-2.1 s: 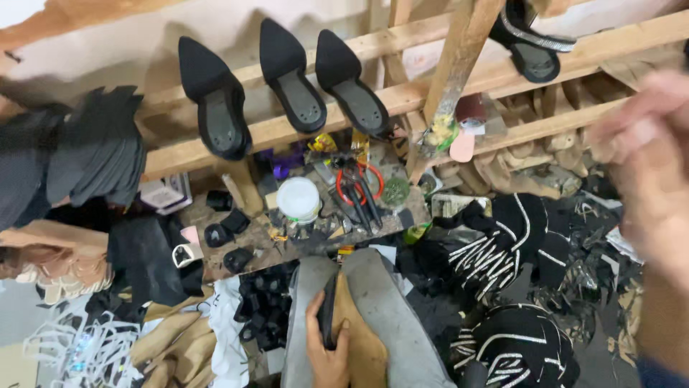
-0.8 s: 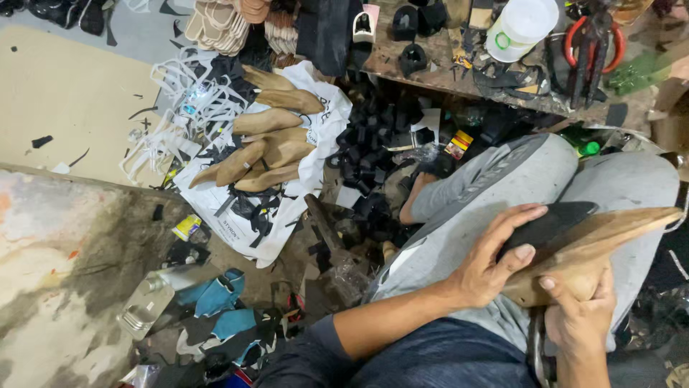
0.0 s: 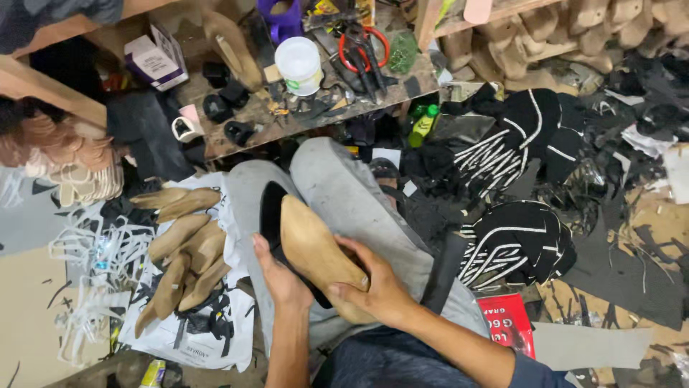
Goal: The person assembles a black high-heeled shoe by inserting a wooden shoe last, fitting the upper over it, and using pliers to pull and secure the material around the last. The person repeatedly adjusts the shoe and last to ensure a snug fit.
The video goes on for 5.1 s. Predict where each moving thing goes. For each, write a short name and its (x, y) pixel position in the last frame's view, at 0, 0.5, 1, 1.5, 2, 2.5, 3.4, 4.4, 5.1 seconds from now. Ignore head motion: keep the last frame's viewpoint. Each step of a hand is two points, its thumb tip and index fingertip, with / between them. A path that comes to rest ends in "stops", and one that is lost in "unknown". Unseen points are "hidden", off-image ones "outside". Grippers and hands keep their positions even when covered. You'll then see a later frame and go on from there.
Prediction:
wooden shoe last: (321, 257) (316, 259) (371, 171) (373, 146) (353, 148) (364, 155) (351, 162) (376, 151) (351, 151)
black insole: (276, 232) (265, 231) (337, 169) (345, 152) (327, 154) (321, 118) (307, 137) (362, 112) (364, 137)
left hand: (251, 238)/(287, 214) (246, 241)/(276, 215) (312, 144)/(337, 121) (316, 121)/(333, 101) (300, 131)/(309, 117) (306, 123)/(324, 99) (341, 158)/(352, 114) (393, 131)/(375, 86) (360, 112)/(360, 73)
right hand: (334, 286)/(341, 238) (333, 289)/(335, 243) (386, 181)/(379, 165) (383, 151)/(372, 144) (363, 156)/(354, 147) (379, 168)/(373, 150) (366, 208)/(382, 158) (404, 166)/(419, 127) (402, 165)/(359, 147)

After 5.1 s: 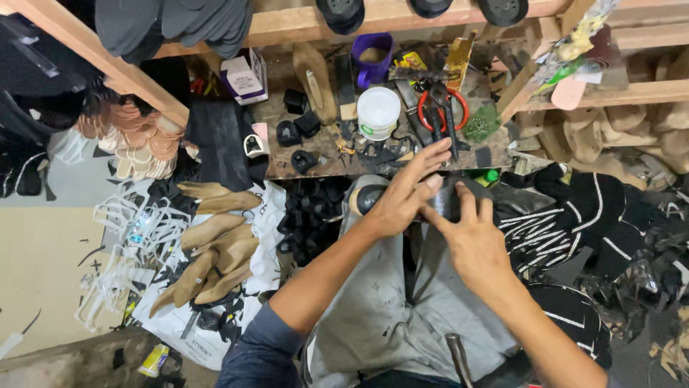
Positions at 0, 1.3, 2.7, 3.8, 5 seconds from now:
wooden shoe last: (415, 210) (411, 190) (404, 199) (395, 204) (392, 205)
black insole: (431, 200) (415, 209) (412, 217) (394, 204) (385, 205)
left hand: (437, 181)/(445, 142) (381, 233)/(371, 194) (378, 240)/(367, 201) (388, 227)/(377, 187) (389, 228)/(377, 190)
right hand: (460, 233)/(420, 205) (483, 108)/(473, 108) (465, 109)/(474, 102) (380, 195)/(381, 189) (373, 196)/(376, 189)

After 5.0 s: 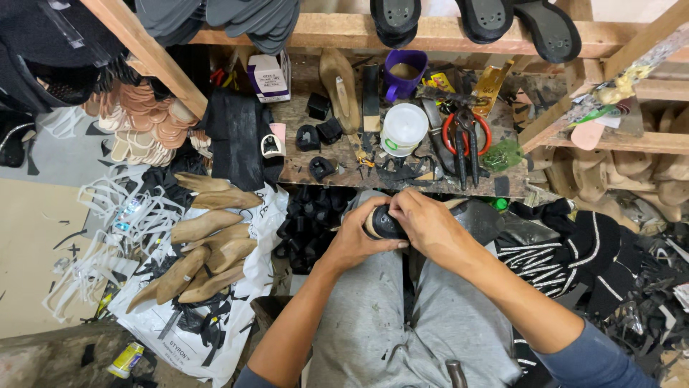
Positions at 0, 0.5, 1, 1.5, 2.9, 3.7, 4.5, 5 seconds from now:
wooden shoe last: (409, 224) (410, 223) (408, 225) (408, 225) (437, 208) (432, 210) (511, 270) (443, 266)
black insole: (404, 223) (404, 222) (403, 224) (401, 224) (439, 226) (444, 225) (496, 230) (417, 231)
black-handled metal hammer: hidden hidden hidden hidden (487, 298) (437, 250) hidden hidden
left hand: (405, 248)/(396, 207) (404, 247)/(397, 206) (403, 249)/(395, 207) (404, 251)/(395, 208) (405, 246)/(401, 206) (401, 246)/(399, 207) (520, 291)/(509, 202) (456, 272)/(483, 213)
right hand: (393, 213)/(397, 206) (398, 212)/(403, 206) (396, 216)/(401, 209) (399, 214)/(402, 208) (467, 317)/(465, 271) (427, 263)/(434, 242) (464, 336)/(543, 309) (445, 340)/(469, 310)

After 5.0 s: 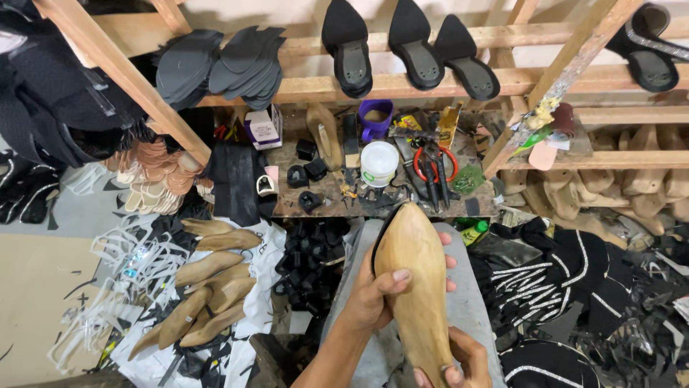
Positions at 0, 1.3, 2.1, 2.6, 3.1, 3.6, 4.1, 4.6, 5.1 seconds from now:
wooden shoe last: (416, 282) (420, 356) (376, 258) (344, 251) (325, 251) (321, 252) (362, 252) (398, 274) (381, 365)
black insole: (378, 246) (400, 294) hidden hidden hidden hidden hidden hidden hidden
black shoe upper with rhinestone strip: (544, 369) (544, 369) (544, 369) (544, 369) (562, 387) outside outside outside (505, 187)
left hand: (406, 276)/(434, 229) (398, 307)/(441, 298) (330, 254)/(340, 244) (365, 228)/(368, 223) (351, 227)/(348, 225) (345, 224)/(341, 219) (359, 235)/(374, 222) (385, 308)/(396, 235) outside/(365, 350)
right hand: (431, 361)/(454, 330) (420, 281)/(421, 286) (433, 236)/(432, 243) (544, 345)/(546, 346) (545, 372)/(554, 374) outside outside outside (571, 285)/(581, 297)

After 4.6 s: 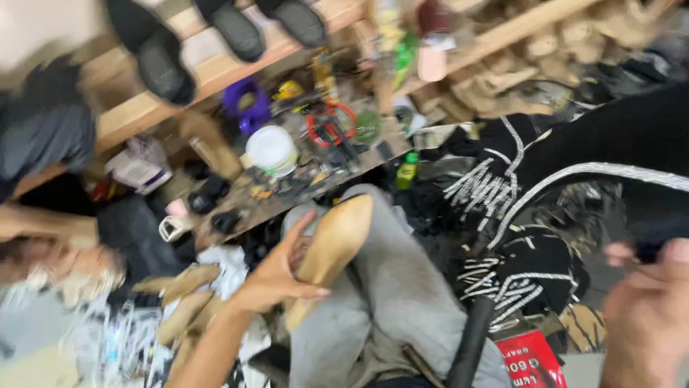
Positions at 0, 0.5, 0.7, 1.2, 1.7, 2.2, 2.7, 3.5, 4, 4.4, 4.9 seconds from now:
wooden shoe last: (329, 253) (354, 342) (355, 353) (354, 367) (354, 367) (357, 363) (374, 381) outside outside outside outside
black shoe upper with rhinestone strip: (614, 156) (362, 133) (306, 262) (318, 286) (328, 301) (326, 300) (348, 309) (359, 303) (389, 344) (391, 340) (374, 317)
left hand: (326, 295)/(315, 213) (374, 361)/(339, 331) (370, 366)/(306, 342) outside/(287, 367) (325, 349)/(329, 347) (323, 348)/(324, 345) (335, 360)/(337, 341) (339, 351)/(347, 341) outside/(362, 379) outside/(360, 373) (355, 365)/(355, 349)
right hand: (655, 247)/(655, 247) (473, 200)/(486, 208) (384, 259)/(382, 255) (379, 281)/(376, 282) (382, 296)/(381, 300) (379, 304)/(373, 301) (411, 323)/(397, 307) (423, 319)/(406, 312) (462, 370)/(444, 337) (461, 367)/(440, 334) (432, 342)/(418, 330)

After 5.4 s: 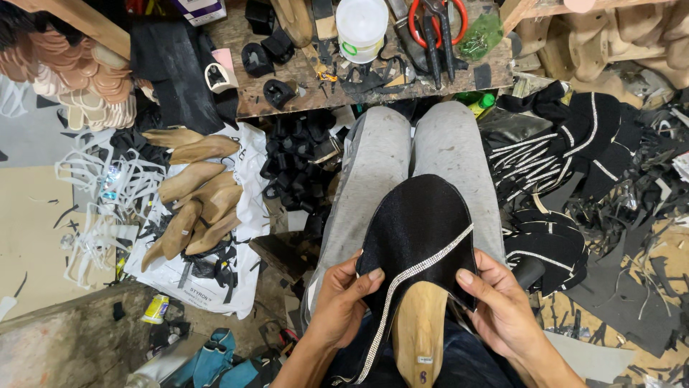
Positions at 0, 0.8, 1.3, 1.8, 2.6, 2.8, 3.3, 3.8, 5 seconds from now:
wooden shoe last: (419, 318) (393, 324) (390, 332) (384, 337) (435, 340) (469, 366) (469, 366) (469, 366) (427, 309)
black shoe upper with rhinestone strip: (418, 232) (386, 242) (381, 248) (373, 254) (450, 251) (480, 268) (471, 287) (471, 289) (432, 228)
left hand: (374, 274)/(379, 260) (358, 281)/(375, 264) (367, 286)/(380, 264) (370, 281)/(393, 278) (401, 283)/(395, 279) (434, 297)/(416, 296) (414, 311)/(410, 313) (415, 315)/(411, 318) (374, 242)/(456, 259)
right hand: (463, 273)/(451, 262) (428, 283)/(445, 291) (430, 290)/(434, 289) (415, 296)/(419, 288) (553, 220)/(486, 188) (552, 176)/(515, 202) (537, 180)/(526, 206) (544, 181)/(534, 202) (473, 143)/(471, 120)

